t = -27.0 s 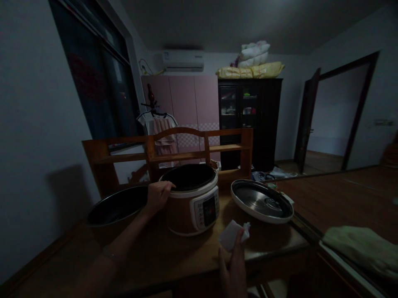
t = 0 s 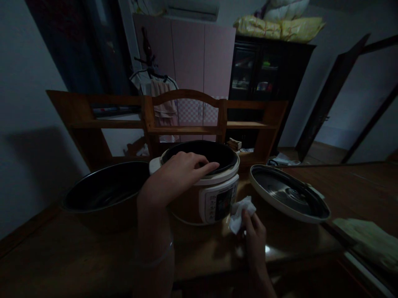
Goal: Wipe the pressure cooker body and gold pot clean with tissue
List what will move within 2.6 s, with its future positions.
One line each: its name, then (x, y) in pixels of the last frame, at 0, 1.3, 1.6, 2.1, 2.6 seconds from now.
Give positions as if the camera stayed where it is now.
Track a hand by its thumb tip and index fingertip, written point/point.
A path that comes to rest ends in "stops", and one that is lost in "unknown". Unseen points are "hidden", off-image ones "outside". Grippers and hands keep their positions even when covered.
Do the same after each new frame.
white tissue: (241, 214) (262, 230) (260, 230) (266, 253) (264, 213)
left hand: (217, 165)/(214, 170) (211, 168)/(216, 162) (211, 167)/(215, 163) stops
right hand: (244, 212)/(238, 214) (259, 235)/(267, 234) (262, 237)/(263, 236) (274, 237)/(276, 244) (276, 238)/(266, 217)

